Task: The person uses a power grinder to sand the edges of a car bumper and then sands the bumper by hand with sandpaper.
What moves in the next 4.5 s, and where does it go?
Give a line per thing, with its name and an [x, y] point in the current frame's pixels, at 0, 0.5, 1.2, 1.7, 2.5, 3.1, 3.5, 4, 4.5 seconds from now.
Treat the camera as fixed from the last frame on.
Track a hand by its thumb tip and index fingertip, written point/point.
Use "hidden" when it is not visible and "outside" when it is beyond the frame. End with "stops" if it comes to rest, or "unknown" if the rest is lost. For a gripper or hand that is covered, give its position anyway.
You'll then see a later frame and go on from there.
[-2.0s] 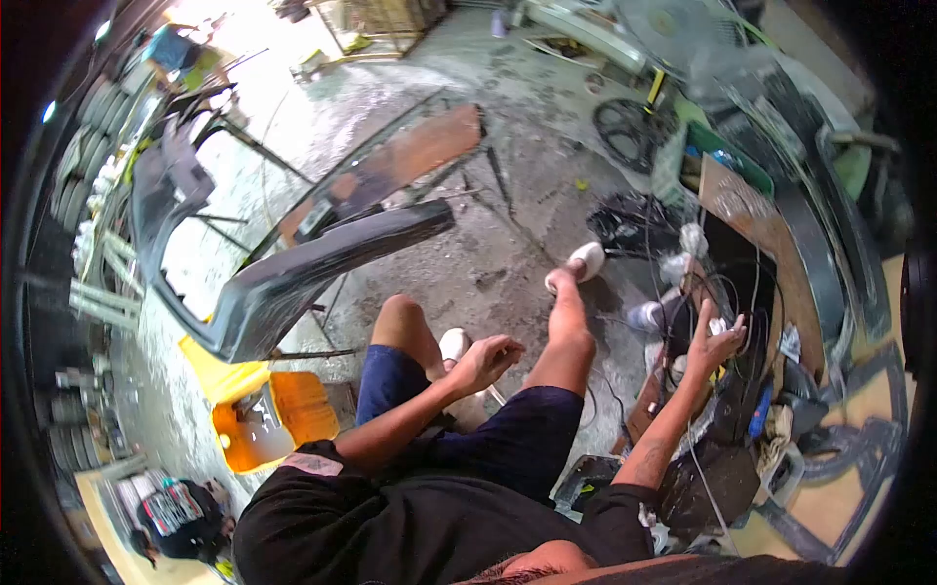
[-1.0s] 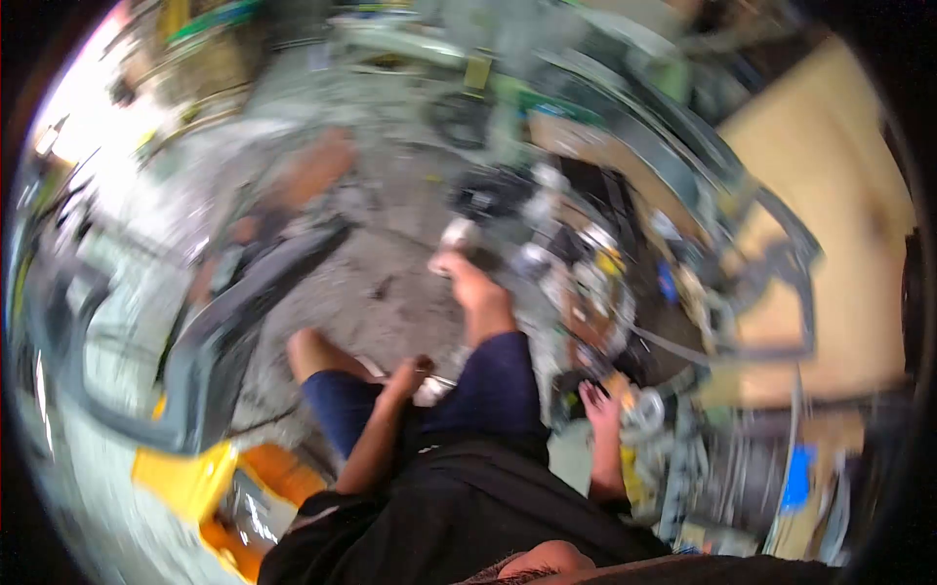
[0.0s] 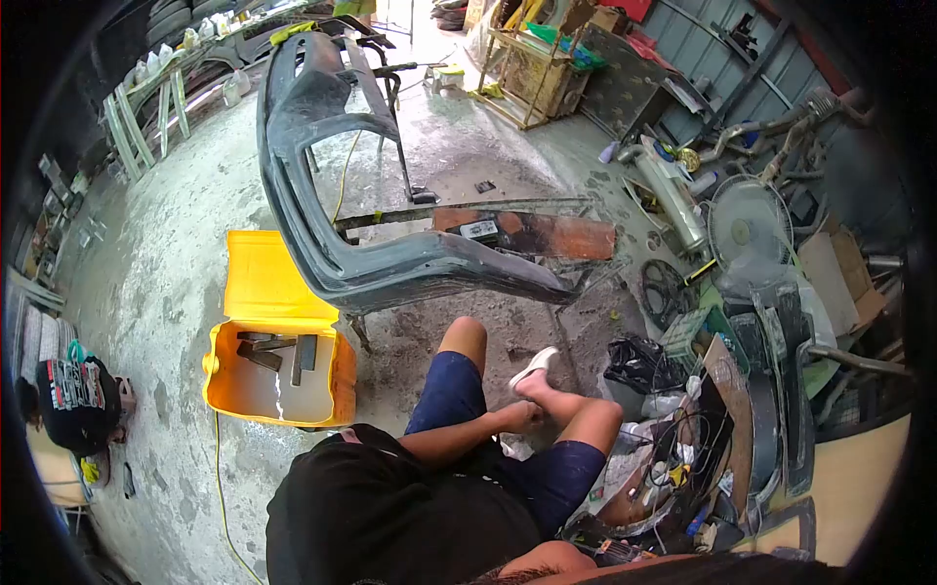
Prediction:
orange and silver angle grinder with yellow disc: [647, 452] [655, 362] [436, 356] [438, 362] [673, 274] [566, 156] [546, 160] [564, 134] [573, 138]
left hand: [540, 426]/[538, 423] [640, 426]/[654, 390] [461, 365]/[448, 334] [472, 374]/[447, 344] [705, 284]/[691, 259] [604, 183]/[595, 181] [575, 192]/[563, 188] [585, 171]/[574, 168] [592, 168]/[577, 174]
right hand: [633, 535]/[642, 527] [629, 431]/[644, 381] [492, 414]/[499, 386] [482, 420]/[479, 391] [679, 312]/[667, 304] [676, 326]/[669, 310] [726, 350]/[722, 362] [713, 332]/[709, 339] [721, 277]/[715, 283]

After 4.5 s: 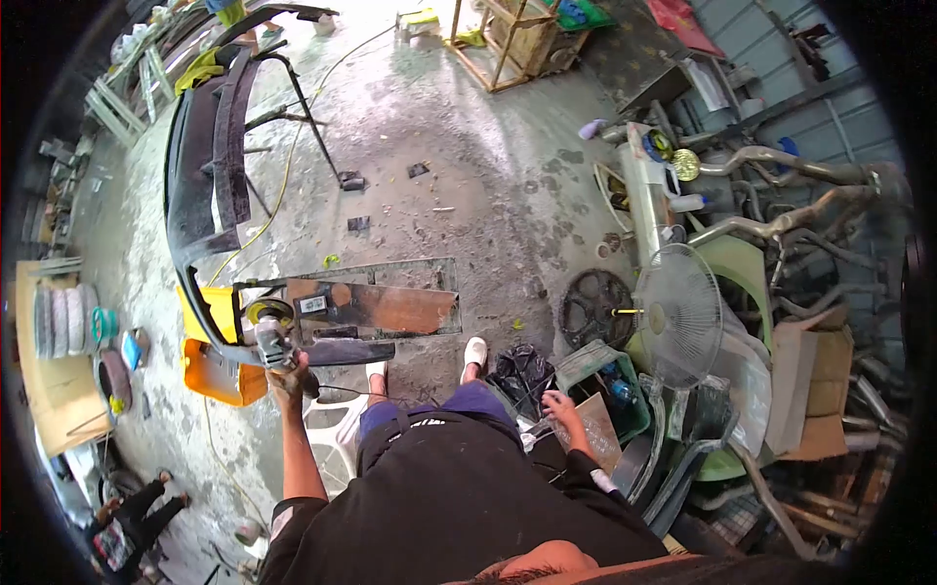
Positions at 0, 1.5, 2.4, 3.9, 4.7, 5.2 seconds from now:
orange and silver angle grinder with yellow disc: [277, 344] [290, 455] [266, 451] [298, 400] [292, 392] [292, 388]
left hand: [302, 355]/[295, 355] [318, 451]/[312, 455] [286, 445]/[278, 443] [313, 394]/[302, 397] [308, 391]/[296, 397] [308, 387]/[298, 395]
right hand: [542, 394]/[541, 391] [736, 325]/[743, 324] [342, 465]/[323, 428] [339, 363]/[323, 332] [345, 368]/[321, 327] [347, 368]/[321, 326]

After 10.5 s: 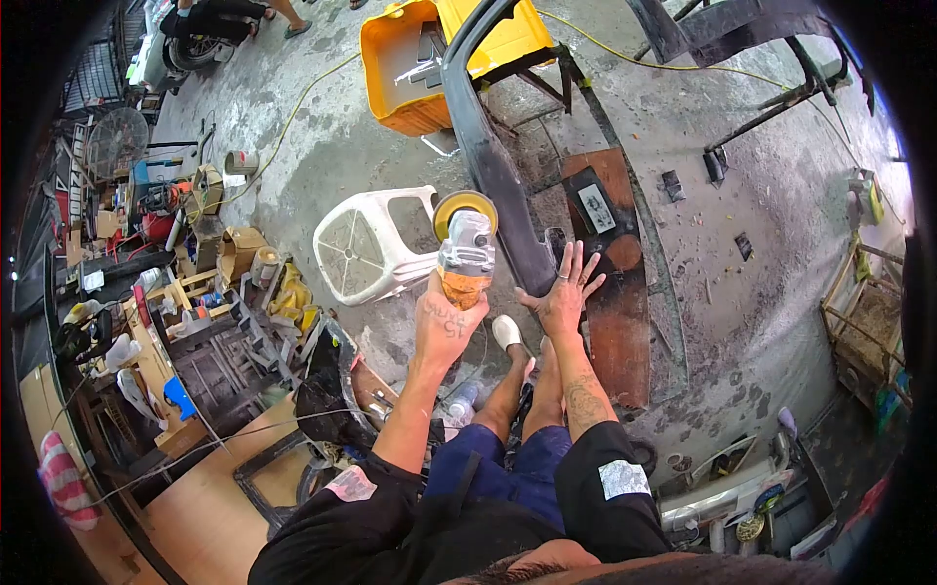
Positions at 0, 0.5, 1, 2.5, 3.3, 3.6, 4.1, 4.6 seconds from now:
orange and silver angle grinder with yellow disc: [466, 259] [464, 259] [468, 260] [414, 296] [441, 301] [448, 321] [454, 347] [456, 279]
left hand: [483, 296]/[460, 279] [480, 296]/[457, 279] [483, 297]/[460, 281] [437, 330]/[431, 315] [466, 333]/[457, 320] [483, 346]/[470, 335] [487, 366]/[475, 358] [487, 303]/[460, 290]
right hand: [517, 297]/[574, 242] [517, 298]/[573, 242] [517, 299]/[573, 243] [514, 294]/[569, 242] [515, 295]/[567, 243] [519, 276]/[556, 229] [511, 263]/[534, 219] [539, 261]/[559, 222]

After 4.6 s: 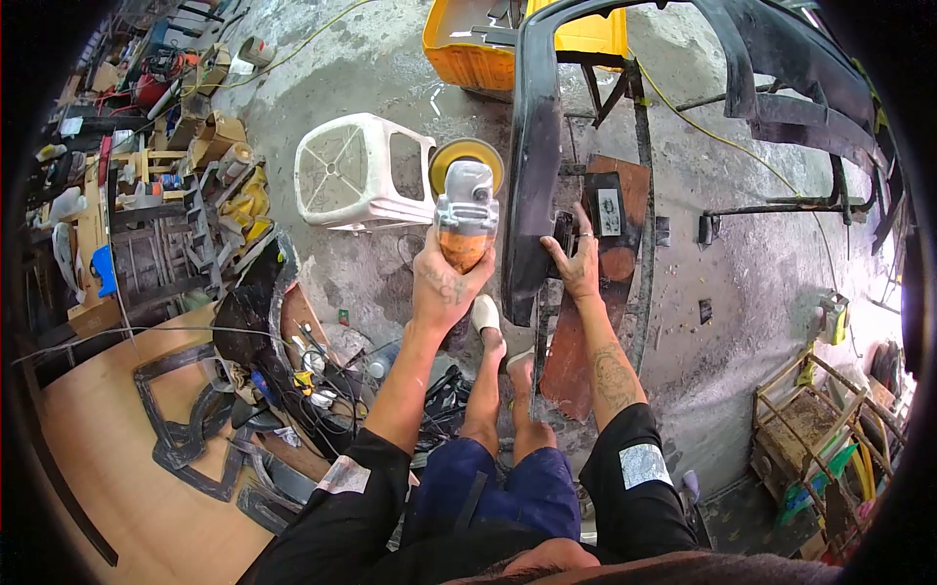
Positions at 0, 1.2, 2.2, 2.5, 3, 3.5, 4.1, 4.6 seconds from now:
orange and silver angle grinder with yellow disc: [466, 216] [502, 208] stops
left hand: [490, 253]/[465, 230] [527, 243]/[495, 225] stops
right hand: [543, 238]/[574, 208] [539, 244]/[570, 227] stops

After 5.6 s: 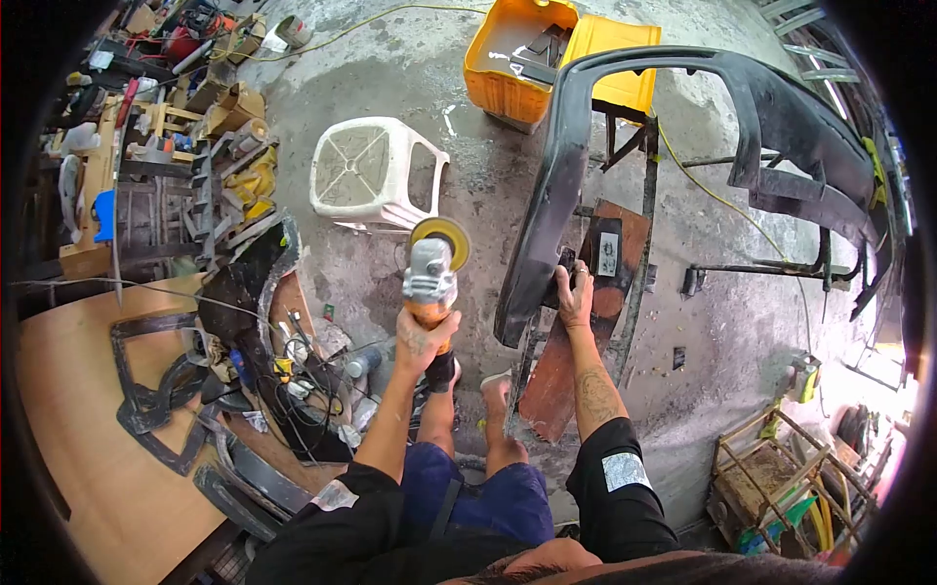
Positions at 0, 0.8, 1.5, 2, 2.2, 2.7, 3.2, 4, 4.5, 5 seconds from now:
orange and silver angle grinder with yellow disc: [430, 285] [383, 287] [372, 292] [386, 290] [398, 293] [442, 297] [481, 281] [497, 273] [501, 254] [505, 250]
left hand: [457, 318]/[445, 306] [391, 316]/[387, 307] [382, 320]/[379, 312] [396, 318]/[393, 311] [409, 320]/[404, 312] [456, 324]/[448, 311] [498, 309]/[482, 289] [509, 307]/[492, 285] [498, 289]/[489, 258] [497, 284]/[491, 252]
right hand: [553, 267]/[570, 261] [580, 268]/[582, 269] [546, 214]/[577, 206] [562, 218]/[587, 209] [592, 238]/[577, 234] [569, 250]/[570, 249] [569, 254]/[569, 254] stops

